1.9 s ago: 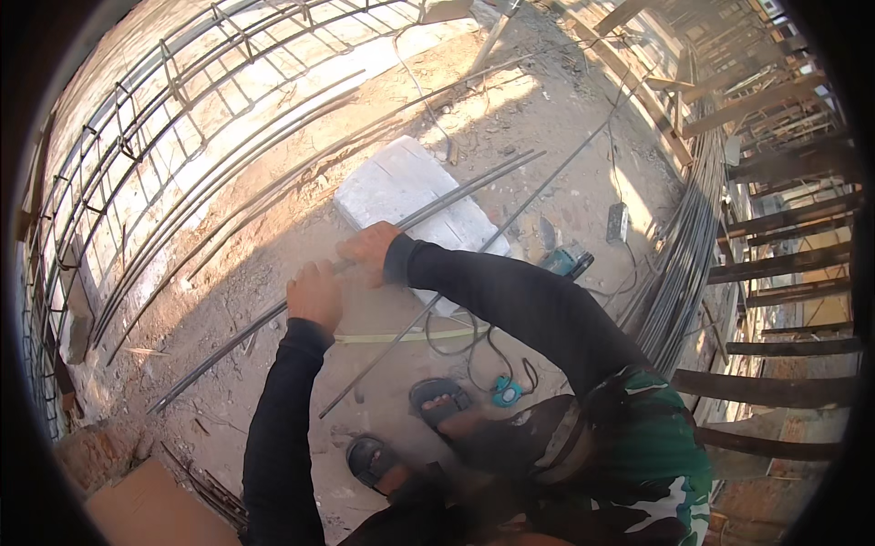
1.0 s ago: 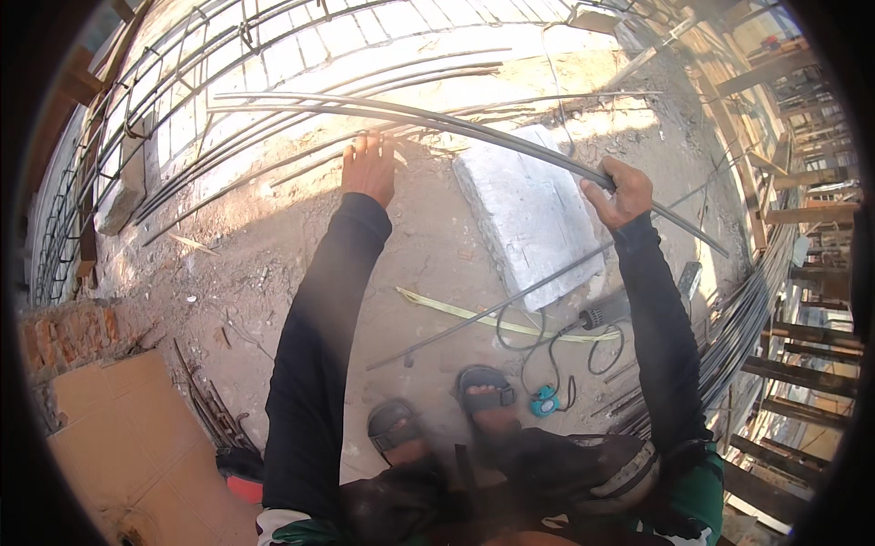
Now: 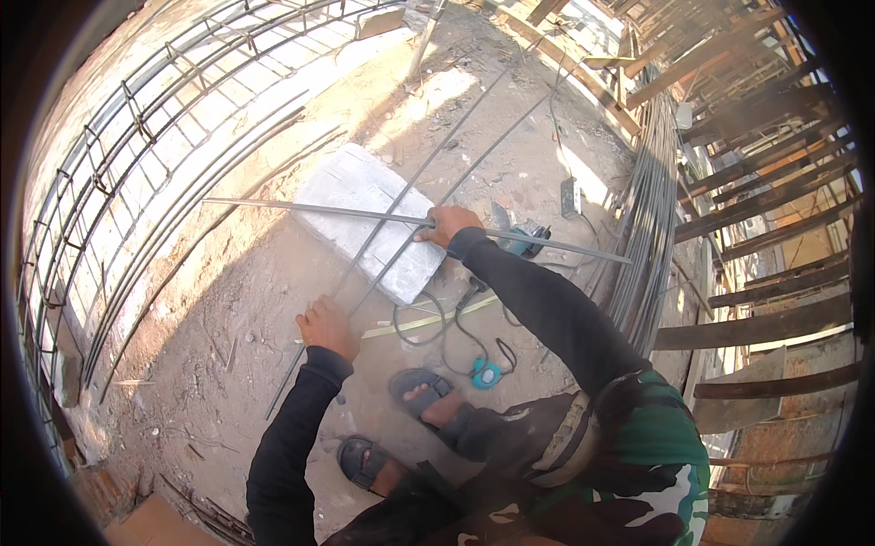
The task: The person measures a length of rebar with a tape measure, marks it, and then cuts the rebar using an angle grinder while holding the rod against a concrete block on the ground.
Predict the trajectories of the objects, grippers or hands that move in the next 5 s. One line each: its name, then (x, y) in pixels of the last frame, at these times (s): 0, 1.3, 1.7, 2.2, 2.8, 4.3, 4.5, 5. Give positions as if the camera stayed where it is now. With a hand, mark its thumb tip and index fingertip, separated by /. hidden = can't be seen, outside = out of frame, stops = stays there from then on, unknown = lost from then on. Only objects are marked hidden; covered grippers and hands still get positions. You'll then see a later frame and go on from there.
pair of short rebar rods: (417, 221) (359, 202) (321, 233) (286, 252) (295, 229) stops
long rebar rod: (399, 201) (356, 259) (332, 309) (371, 232) (427, 207) (452, 224) (453, 217) (416, 240)
long rebar rod: (437, 205) (389, 262) (364, 302) (402, 241) (440, 216) (458, 238) (460, 229) (446, 251)
left hand: (354, 328)/(321, 301) (289, 397)/(276, 399) (303, 398)/(287, 397) (291, 399)/(273, 408) (301, 419)/(284, 432) (298, 481)/(286, 485) (283, 504)/(268, 504) (278, 524)/(260, 520)
right hand: (417, 239)/(435, 225) (377, 221)/(402, 218) (330, 246)/(354, 225) (300, 259)/(312, 244) (451, 184)/(416, 192) (407, 265)/(418, 287) (386, 293)/(392, 311) (388, 308)/(367, 322)

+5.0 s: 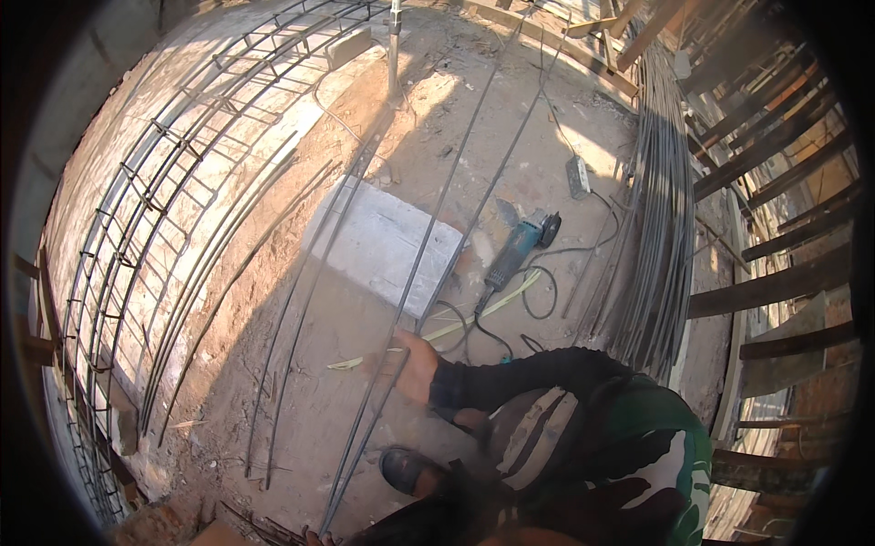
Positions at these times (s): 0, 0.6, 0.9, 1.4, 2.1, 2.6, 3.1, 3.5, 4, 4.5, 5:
pair of short rebar rods: (309, 273) (309, 273) (309, 273) (309, 273) (309, 273) (309, 273) (309, 273) (309, 312) (317, 304) (242, 254) hidden
long rebar rod: (421, 253) (396, 239) (375, 295) (335, 327) (314, 292) (321, 285) (321, 289) (327, 318) (322, 321) (318, 330) (306, 363)
long rebar rod: (455, 255) (418, 241) (405, 293) (401, 309) (415, 303) (415, 318) stops
left hand: (330, 535)/(314, 533) (349, 371)/(335, 388) (333, 435)/(322, 446) (305, 431)/(299, 433) (265, 432)/(261, 424) (263, 446)/(255, 437) (279, 410)/(274, 404) (291, 422)/(287, 420) stops
right hand: (398, 325)/(382, 340) (444, 292)/(442, 276) (395, 321)/(388, 291) (395, 333)/(388, 328) (386, 372)/(388, 361) (383, 368)/(373, 357) (305, 242)/(308, 232) (313, 315)/(291, 299) (294, 313)/(297, 296) (199, 275)/(201, 266) (239, 321)/(242, 309)

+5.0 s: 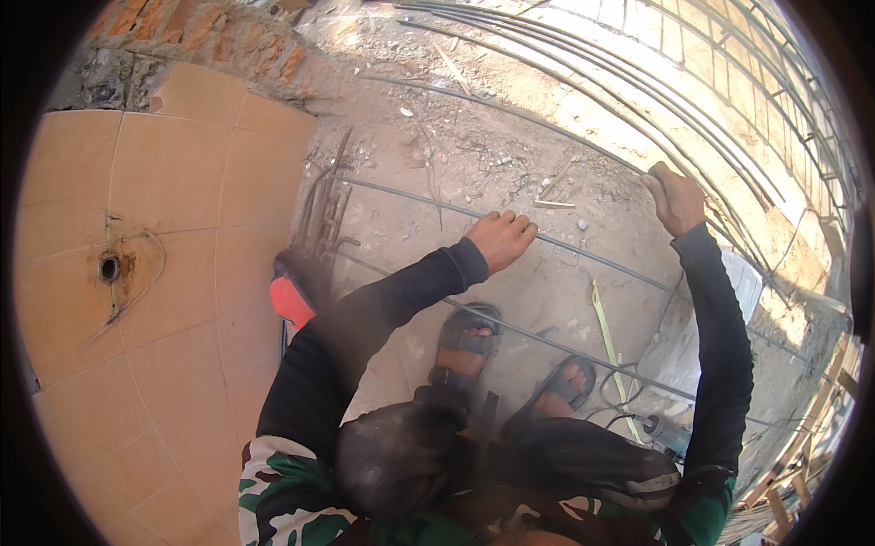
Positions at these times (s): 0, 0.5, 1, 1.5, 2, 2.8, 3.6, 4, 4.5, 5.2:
short rebar rod: (615, 157) (567, 214) (580, 239) (571, 235) (531, 228) (527, 218) (555, 213) (527, 197) (529, 203) (531, 205)
long rebar rod: (602, 261) (607, 253) (651, 268) (630, 262) (587, 251) (588, 238) (608, 238) (580, 220) (581, 223) (588, 228)
long rebar rod: (602, 363) (602, 363) (602, 363) (602, 363) (602, 363) (552, 350) (541, 347) (585, 366) stops
red and black cap: (295, 291) (295, 291) (295, 291) (295, 291) (295, 291) (295, 291) (295, 291) (295, 291) (276, 289) (282, 332)
left hand: (514, 241)/(528, 226) (515, 231)/(525, 215) (517, 210)/(501, 212) (542, 222)/(517, 222) (470, 206)/(450, 204) (427, 304)/(422, 294) (459, 327)/(445, 317) (357, 287)/(346, 264) (283, 301)/(283, 291) (450, 173)/(435, 168)
right hand: (645, 177)/(655, 177) (576, 225)/(586, 223) (581, 244)/(592, 237) (622, 266)/(642, 267) (563, 247)/(585, 247) (569, 241)/(591, 246) (615, 247)/(639, 254) (550, 220)/(563, 216) (557, 220)/(562, 216) (579, 233)/(587, 226)

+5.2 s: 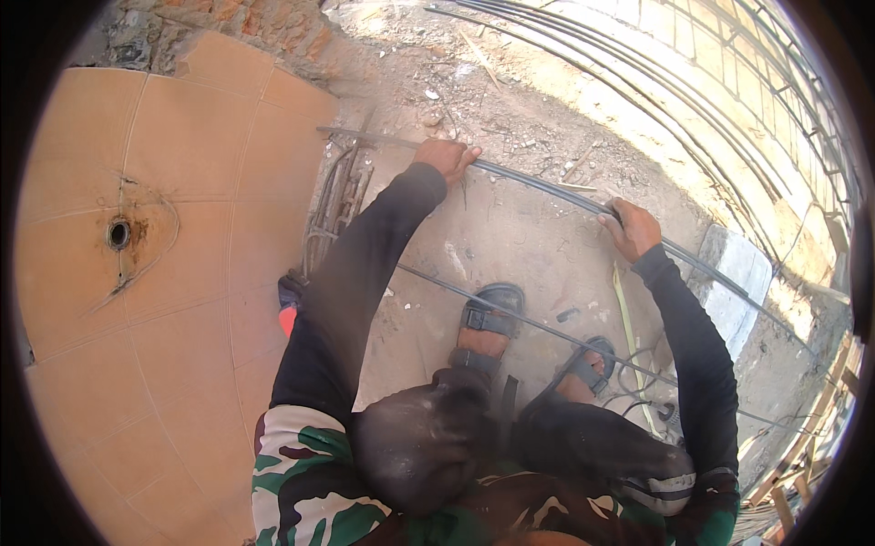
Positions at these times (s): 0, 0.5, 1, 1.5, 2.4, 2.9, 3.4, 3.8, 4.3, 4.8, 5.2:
short rebar rod: (554, 188) (565, 197) (588, 202) (572, 192) (570, 174) (669, 251) stops
long rebar rod: (608, 213) (634, 231) (655, 239) (635, 230) (618, 208) (706, 276) stops
left hand: (475, 154)/(460, 149) (460, 163)/(448, 155) (448, 159)/(436, 151) (467, 164)/(461, 150) (459, 142)/(456, 133) (633, 277)/(642, 251) (586, 417)/(562, 418) (588, 421)/(561, 419) stops
right hand: (601, 215)/(608, 209) (605, 222)/(620, 218) (617, 229)/(641, 233) (630, 227)/(650, 232) (575, 422)/(566, 423) (571, 442)/(550, 426) (531, 451)/(545, 432) (529, 455)/(547, 430) (542, 440)/(541, 421) (539, 435)/(538, 417) (546, 427)/(543, 417)

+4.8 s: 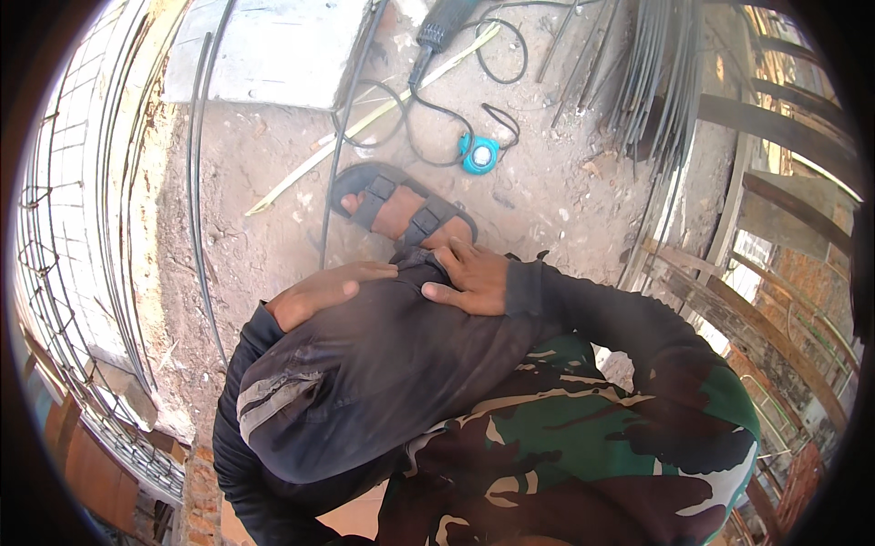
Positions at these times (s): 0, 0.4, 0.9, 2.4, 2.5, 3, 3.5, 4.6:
teal angle grinder: (450, 16) (450, 16) (450, 16) (488, 10) outside hidden hidden (165, 65)
left hand: (359, 285)/(391, 280) (357, 278)/(392, 276) (362, 255)/(396, 258) (361, 190)/(348, 155) (406, 120)/(360, 66) outside outside (291, 125)/(284, 83)
right hand: (428, 292)/(438, 253) (419, 282)/(438, 246) (427, 257)/(446, 243) (480, 1)/(478, 9) outside unknown

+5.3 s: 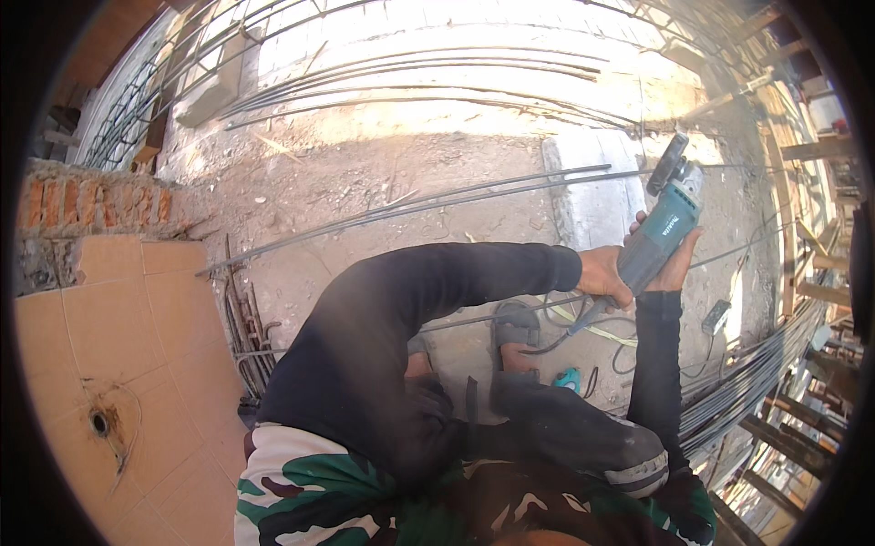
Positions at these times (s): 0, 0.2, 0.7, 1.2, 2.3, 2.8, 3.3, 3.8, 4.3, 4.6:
teal angle grinder: (662, 229) (650, 226) (674, 232) (677, 240) (673, 246) (669, 234) (658, 217) stops
left hand: (627, 307)/(629, 288) (626, 306)/(608, 265) (432, 185)/(417, 177) (385, 212)/(362, 212) (373, 216)/(353, 212) (369, 221)/(355, 217) (368, 222)/(353, 218) (374, 221)/(355, 218) stops
right hand: (702, 225)/(657, 205) (663, 209)/(643, 217) (676, 222)/(662, 215) (681, 239)/(662, 228) (665, 244)/(661, 242) (659, 240)/(671, 226) (647, 222)/(670, 198) (644, 216)/(668, 189) (648, 215)/(668, 185) (649, 221)/(667, 194)

